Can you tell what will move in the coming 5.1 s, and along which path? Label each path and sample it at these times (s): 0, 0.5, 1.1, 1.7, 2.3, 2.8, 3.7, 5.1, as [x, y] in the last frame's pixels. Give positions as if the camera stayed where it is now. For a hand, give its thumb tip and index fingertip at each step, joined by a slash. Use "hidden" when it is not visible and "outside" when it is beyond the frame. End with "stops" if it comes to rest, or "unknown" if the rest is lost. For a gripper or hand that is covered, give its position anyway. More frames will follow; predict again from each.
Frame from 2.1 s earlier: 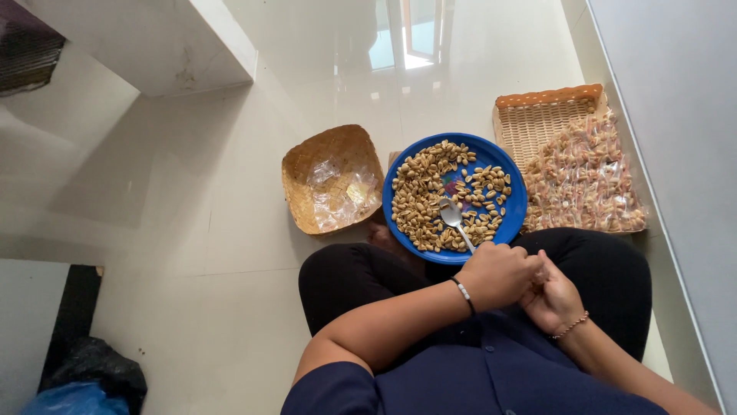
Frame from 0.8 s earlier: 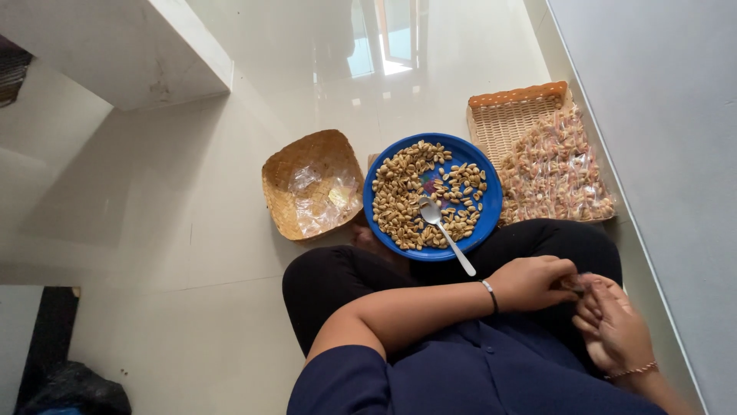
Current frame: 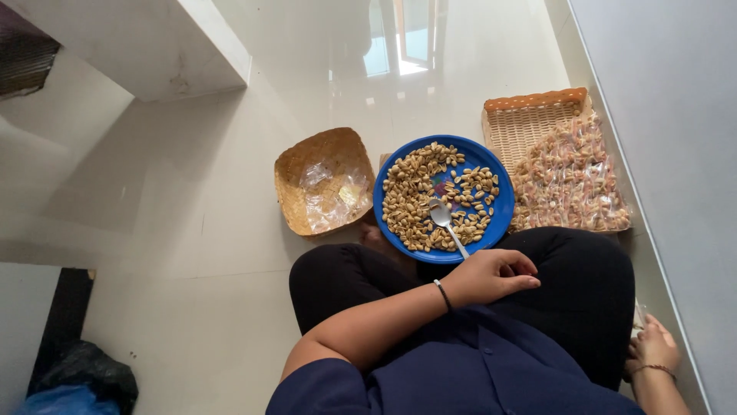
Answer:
small handful of peanuts: hidden hidden hidden [526, 308] [477, 250] hidden hidden hidden
left hand: [532, 285]/[532, 277] [523, 274]/[525, 268] [469, 242]/[475, 234] [374, 214]/[380, 208] [323, 190]/[329, 189] [310, 192]/[322, 191] [363, 199]/[344, 177] [340, 201]/[344, 203]
right hand: [652, 329]/[649, 312] [698, 292]/[679, 296] [560, 282]/[559, 298] [527, 282]/[514, 282] [487, 206]/[460, 231] [602, 252]/[439, 253] [617, 371]/[658, 353] [610, 360]/[655, 353]

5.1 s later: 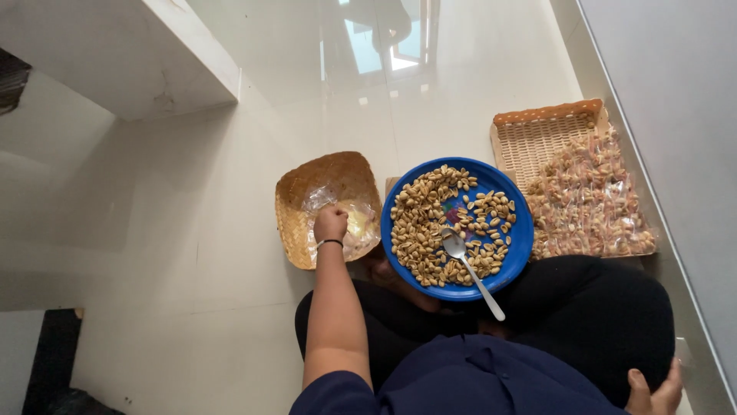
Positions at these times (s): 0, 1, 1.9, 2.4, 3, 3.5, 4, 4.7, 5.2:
metal spoon: [469, 266] [469, 266] [469, 266] [469, 266] [469, 266] [469, 266] [469, 266] [464, 262] [505, 233]
small clear plastic peanut bag: [335, 209] [352, 217] [430, 231] [445, 236] [452, 239] [455, 243] [452, 238] [409, 219] [402, 220]
left hand: [342, 217]/[346, 219] [351, 215]/[347, 216] [428, 227]/[429, 229] [443, 228]/[443, 235] [450, 242]/[450, 236] [459, 254]/[465, 208] [461, 238]/[459, 228] [427, 213]/[415, 216] [420, 212]/[410, 213]
right hand: [631, 375]/[677, 366] [355, 227]/[361, 211] [439, 234]/[437, 226] [457, 237]/[452, 235] [462, 241]/[458, 243] [463, 242]/[459, 240] [464, 242]/[455, 239] [484, 288]/[469, 281] [507, 223]/[499, 223]

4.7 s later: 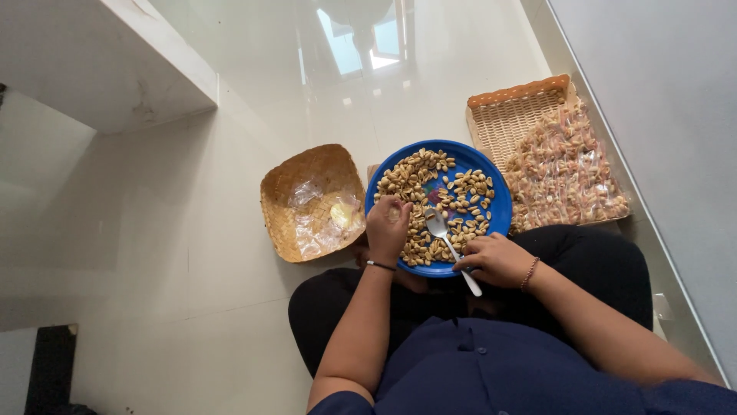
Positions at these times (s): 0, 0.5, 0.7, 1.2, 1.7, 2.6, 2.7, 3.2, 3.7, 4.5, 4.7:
metal spoon: [449, 244] [478, 209] [493, 177] [453, 164] [479, 179] [474, 169] [476, 169] [486, 168] [492, 169] [485, 172] [499, 161]
small clear plastic peanut bag: [396, 212] [389, 213] [378, 212] [395, 193] [417, 180] [435, 188] [437, 189] [435, 189] [434, 181] [414, 176] [421, 187]
left hand: [413, 204]/[402, 208] [406, 204]/[397, 206] [393, 205]/[385, 206] [419, 186]/[406, 185] [432, 176]/[418, 178] [444, 190]/[434, 188] [437, 187]/[435, 188] [445, 189]/[435, 188] [458, 178]/[446, 175] [427, 175]/[413, 177] [437, 190]/[424, 189]
right hand: [475, 275]/[460, 269] [491, 209]/[484, 210] [501, 179]/[497, 185] [467, 154]/[457, 159] [503, 154]/[488, 167] [485, 155]/[478, 170] [487, 155]/[480, 171] [506, 154]/[498, 167] [501, 152]/[495, 166] [501, 148]/[491, 161] [529, 129]/[514, 143]

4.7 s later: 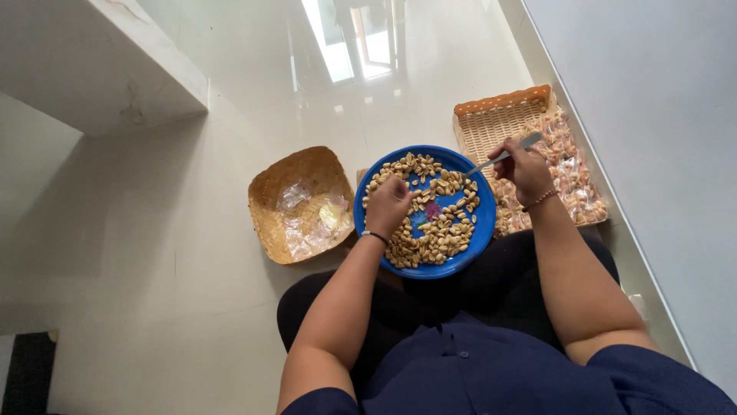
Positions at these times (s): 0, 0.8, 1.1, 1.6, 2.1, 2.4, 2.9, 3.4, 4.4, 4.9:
metal spoon: [478, 168] [451, 177] [463, 161] [466, 185] [446, 172] [436, 201] [482, 166] [469, 173] [450, 241] [451, 245]
small clear plastic peanut bag: [402, 193] [427, 193] [428, 185] [418, 182] [402, 183] [392, 185] [426, 195] [426, 196] [415, 182] [428, 185]
left hand: [417, 195]/[405, 195] [435, 194]/[426, 194] [442, 184]/[428, 177] [426, 183]/[418, 179] [424, 178]/[412, 182] [415, 175]/[400, 184] [434, 200]/[419, 198] [438, 204]/[423, 199] [418, 184]/[420, 177] [433, 190]/[430, 181]
right hand: [507, 137]/[493, 151] [460, 161]/[460, 177] [481, 142]/[473, 161] [481, 168]/[477, 184] [458, 162]/[450, 169] [444, 181]/[439, 194] [509, 138]/[494, 156] [497, 145]/[482, 161] [477, 259]/[464, 261] [431, 194]/[431, 181]

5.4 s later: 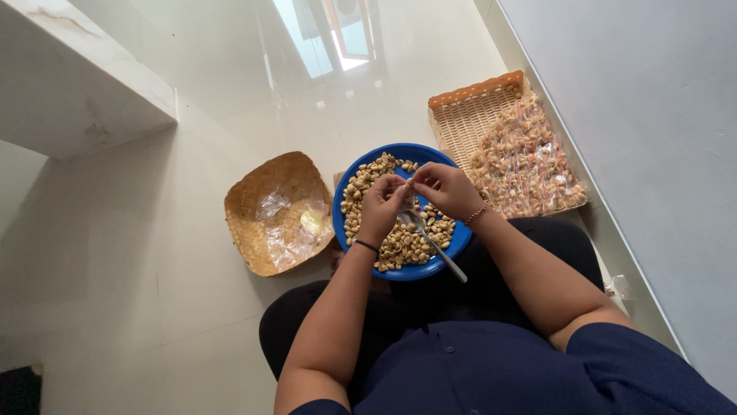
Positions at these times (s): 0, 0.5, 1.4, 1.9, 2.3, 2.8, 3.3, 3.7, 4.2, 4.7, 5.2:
left hand: [411, 186]/[408, 182] [404, 190]/[403, 175] [414, 192]/[404, 174] [417, 191]/[407, 176] [420, 198]/[413, 184] [422, 198]/[415, 185] [411, 185]/[418, 182] [418, 196]/[415, 181] [417, 198]/[415, 183] [424, 203]/[414, 177] [425, 207]/[420, 188]
right hand: [414, 189]/[415, 182] [412, 188]/[412, 183] [421, 171]/[419, 171] [417, 184]/[413, 181] [422, 175]/[422, 168] [426, 177]/[427, 176] [425, 191]/[416, 181] [418, 188]/[420, 174] [419, 191]/[421, 182] [418, 191]/[418, 186] [422, 180]/[419, 181]

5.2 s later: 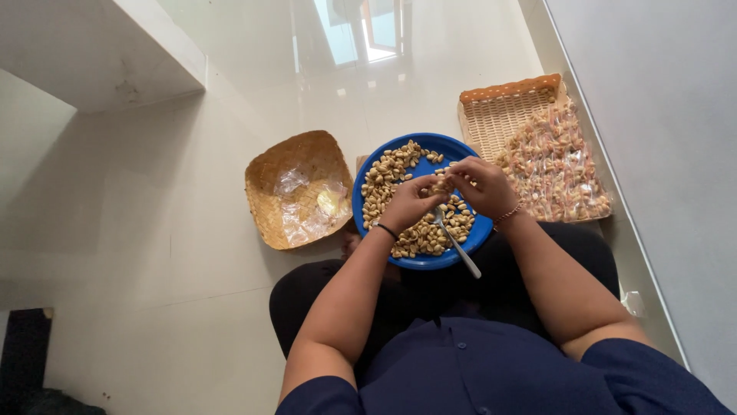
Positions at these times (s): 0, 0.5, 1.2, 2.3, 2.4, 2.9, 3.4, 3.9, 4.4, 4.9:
small clear plastic peanut bag: [442, 184] [436, 185] [438, 186] [439, 188] [438, 187] [442, 184] [439, 185] [587, 109] [508, 145] [500, 154]
left hand: [448, 202]/[445, 183] [445, 198]/[442, 186] [440, 196]/[446, 186] [450, 192]/[449, 188] [450, 194]/[447, 190] [447, 194]/[442, 190] [449, 197]/[444, 189] [404, 161]/[397, 146] [407, 163]/[400, 151] [369, 154]/[367, 146]
right hand: [450, 174]/[447, 175] [443, 178]/[448, 179] [462, 186]/[441, 164] [439, 189]/[444, 183] [438, 189]/[443, 187] [436, 190]/[441, 179] [436, 192]/[441, 181] [582, 107]/[587, 107] [510, 137]/[518, 128] [501, 146]/[505, 137]

